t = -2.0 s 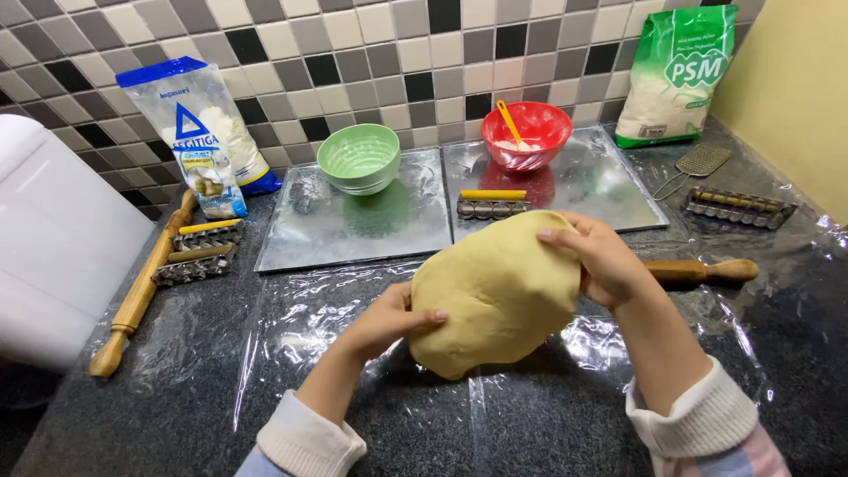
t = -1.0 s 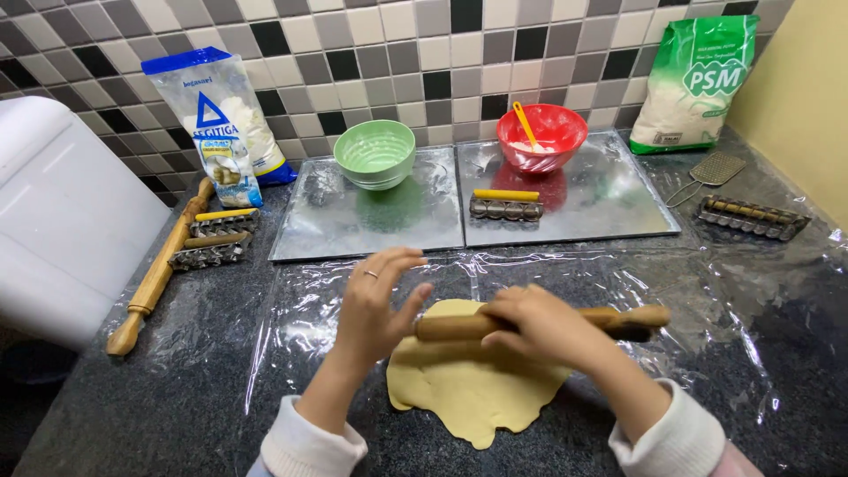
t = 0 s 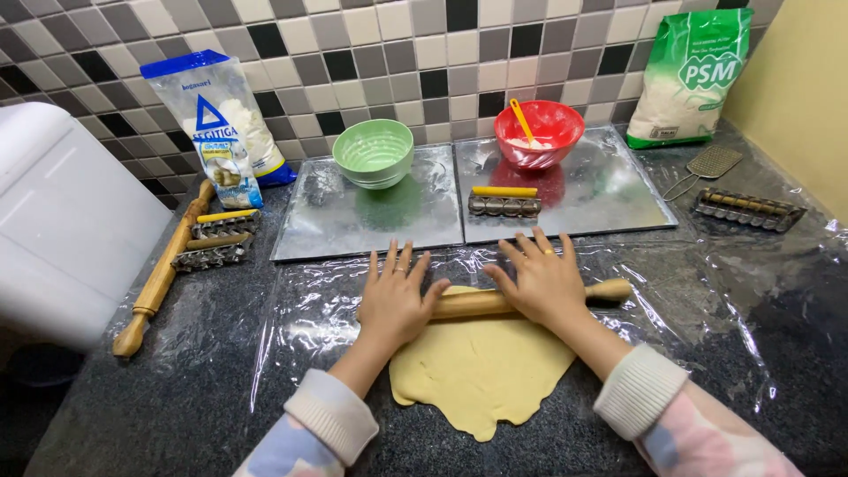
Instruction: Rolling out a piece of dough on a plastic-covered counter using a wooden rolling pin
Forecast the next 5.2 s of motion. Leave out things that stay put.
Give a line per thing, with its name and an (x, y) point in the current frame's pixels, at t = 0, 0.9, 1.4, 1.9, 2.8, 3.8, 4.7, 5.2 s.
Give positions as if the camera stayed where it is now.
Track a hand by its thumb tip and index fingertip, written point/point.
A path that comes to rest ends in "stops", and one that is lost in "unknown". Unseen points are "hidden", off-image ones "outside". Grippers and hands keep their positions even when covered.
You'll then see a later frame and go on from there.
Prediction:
wooden rolling pin: (493, 302) (486, 277) (488, 341) (442, 298) (460, 352) (452, 349) (464, 299) (523, 274)
left hand: (450, 281)/(428, 257) (436, 238)/(418, 229) (420, 360)/(425, 331) (398, 319)/(376, 280) (412, 427)/(388, 346) (407, 379)/(385, 321) (427, 251)/(404, 235) (429, 258)/(427, 251)
right hand: (488, 269)/(501, 246) (487, 231)/(505, 208) (503, 366)/(500, 322) (433, 277)/(430, 246) (487, 371)/(465, 334) (458, 371)/(459, 315) (446, 289)/(464, 264) (520, 285)/(529, 263)

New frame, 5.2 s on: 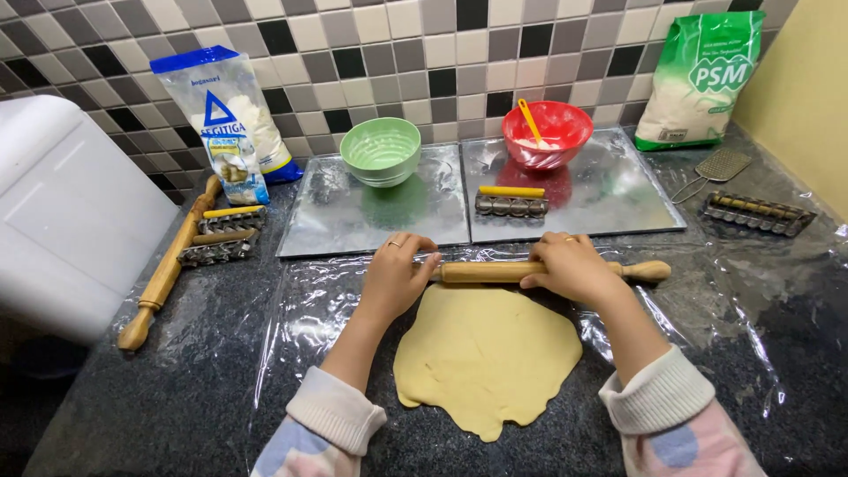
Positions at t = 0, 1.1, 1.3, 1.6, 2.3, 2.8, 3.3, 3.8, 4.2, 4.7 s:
flat sheet of yellow dough: (485, 355) (481, 357) (481, 358) (490, 351) (506, 303) (493, 393) (497, 409) (496, 402) (492, 394) (488, 389)
wooden rolling pin: (535, 272) (569, 285) stops
left hand: (436, 257)/(434, 250) (463, 284)/(463, 272) (470, 284)/(467, 269) (443, 271)/(464, 278) (432, 294)/(428, 289) (378, 391)/(379, 382) (460, 367)/(457, 357) (451, 364)/(451, 358) (445, 340)/(442, 338) (439, 332)/(433, 336)
right hand: (526, 286)/(535, 265) (462, 306)/(462, 277) (459, 322)/(453, 302) (481, 294)/(468, 290) (526, 245)/(519, 238) (498, 312)/(493, 312) (467, 332)/(463, 329) (533, 361)/(531, 357) (527, 350)/(520, 340) (523, 332)/(516, 326)

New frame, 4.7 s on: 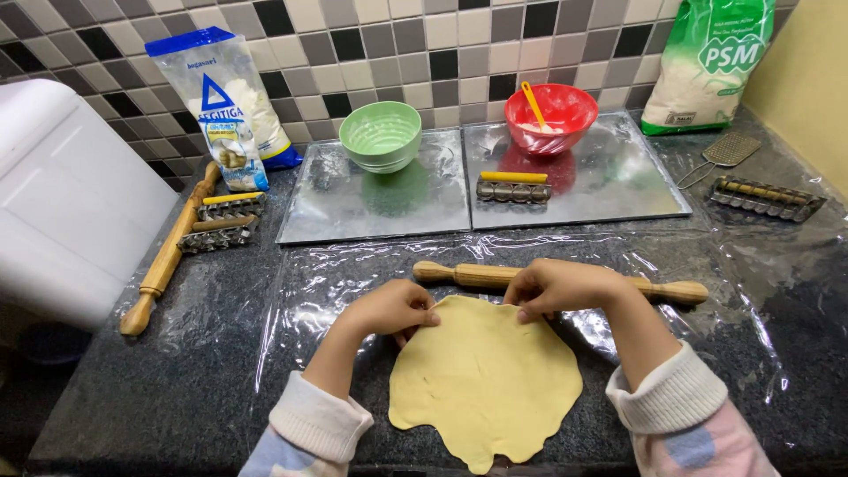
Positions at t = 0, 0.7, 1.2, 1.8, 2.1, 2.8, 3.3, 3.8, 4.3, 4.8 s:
wooden rolling pin: (556, 282) (554, 282) (490, 333) (483, 305) (485, 350) (478, 289) (481, 337) (475, 276) (480, 328) (474, 280)
left hand: (437, 321)/(432, 325) (423, 268)/(421, 254) (444, 351)/(423, 294) (434, 290)/(418, 256) (423, 390)/(406, 324) (435, 264)/(408, 228) (431, 367)/(407, 317) (434, 247)/(419, 220) (456, 372)/(413, 304) (437, 242)/(416, 220)
right hand: (522, 321)/(515, 315) (538, 297)/(547, 273) (497, 317)/(496, 295) (474, 285)/(496, 255) (495, 385)/(504, 323) (470, 260)/(484, 232) (484, 376)/(478, 322) (459, 249)/(468, 232) (469, 370)/(472, 315) (447, 273)/(464, 249)

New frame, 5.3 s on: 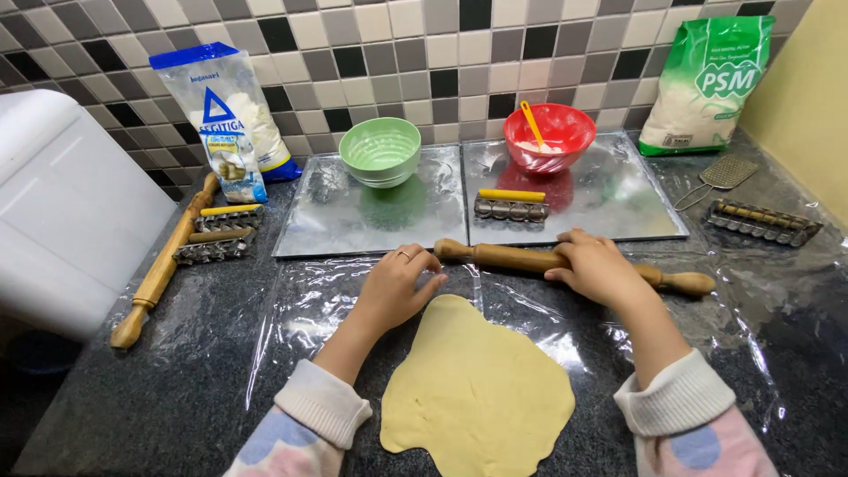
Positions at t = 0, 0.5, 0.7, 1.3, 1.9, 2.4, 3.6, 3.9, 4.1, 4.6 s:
flat sheet of yellow dough: (477, 391) (477, 391) (477, 391) (474, 396) (476, 396) (478, 395) (465, 319) (480, 284) (469, 356) (453, 369)
wooden rolling pin: (572, 266) (584, 271) (585, 277) (608, 274) (680, 286) stops
left hand: (442, 279)/(436, 272) (456, 308)/(453, 297) (457, 312)/(450, 299) (464, 310)/(454, 302) (469, 317)/(462, 308) (469, 317)/(465, 312) (426, 302)/(420, 286) (415, 286)/(411, 268) (400, 291)/(402, 262) (401, 286)/(392, 266)
right hand: (549, 277)/(556, 258) (550, 283)/(554, 254) (520, 290)/(531, 272) (555, 282)/(558, 257) (498, 321)/(500, 306) (497, 352)/(502, 337) (518, 315)/(519, 301) (545, 276)/(545, 267) (510, 292)/(511, 287) (533, 280)/(534, 270)

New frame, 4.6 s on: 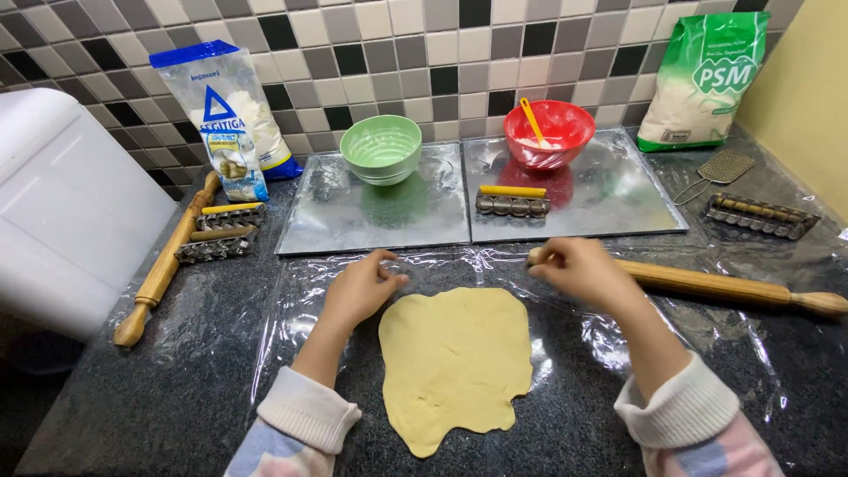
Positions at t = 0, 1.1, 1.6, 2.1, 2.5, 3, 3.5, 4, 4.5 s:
wooden rolling pin: (684, 281) (510, 316) (506, 280) (506, 314) (496, 270) (504, 330) (469, 286) (487, 303) (507, 304)
left hand: (405, 282)/(396, 262) (468, 330)/(443, 276) (455, 273)/(441, 249) (454, 346)/(432, 295) (437, 248)/(415, 225) (435, 372)/(425, 316) (418, 302)/(386, 271) (415, 327)/(405, 283) (461, 284)/(441, 242)
right hand: (536, 275)/(537, 265) (509, 301)/(513, 268) (479, 272)/(488, 242) (487, 327)/(488, 287) (451, 245)/(466, 213) (482, 359)/(479, 319) (439, 275)/(430, 263) (458, 302)/(465, 265) (502, 292)/(513, 261)

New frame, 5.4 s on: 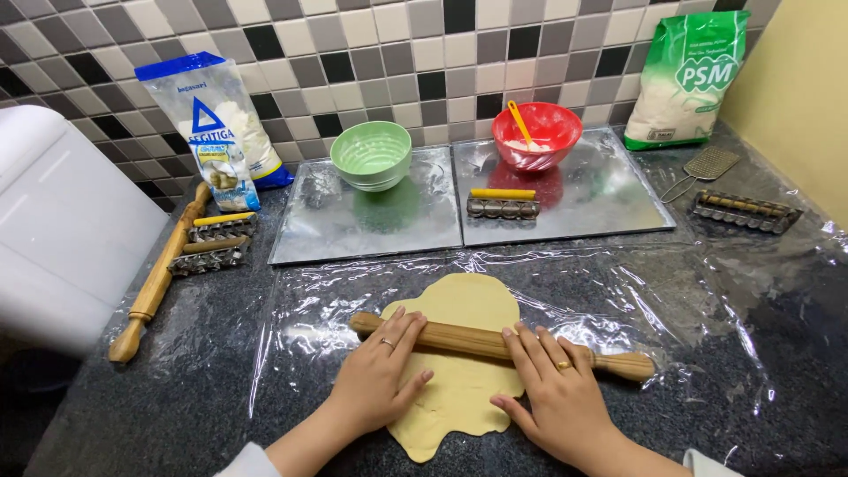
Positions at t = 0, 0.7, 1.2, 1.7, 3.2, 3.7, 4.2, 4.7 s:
flat sheet of yellow dough: (454, 368) (454, 368) (454, 368) (454, 368) (457, 364) (458, 363) (459, 371) (428, 344)
wooden rolling pin: (497, 344) (504, 275) (505, 329) (505, 270) (630, 272) stops
left hand: (430, 373)/(425, 320) (466, 235)/(451, 202) (453, 366)/(435, 295) (467, 224)/(454, 198) (470, 292)/(461, 265) (462, 278)/(460, 275) (464, 307)/(473, 294) (374, 256)/(385, 247)
right hand: (492, 398)/(506, 334) (505, 250)/(527, 216) (508, 364)/(517, 314) (504, 247)/(523, 221) (497, 292)/(511, 282) (494, 284)/(494, 279) (472, 311)/(476, 289) (497, 299)/(444, 353)

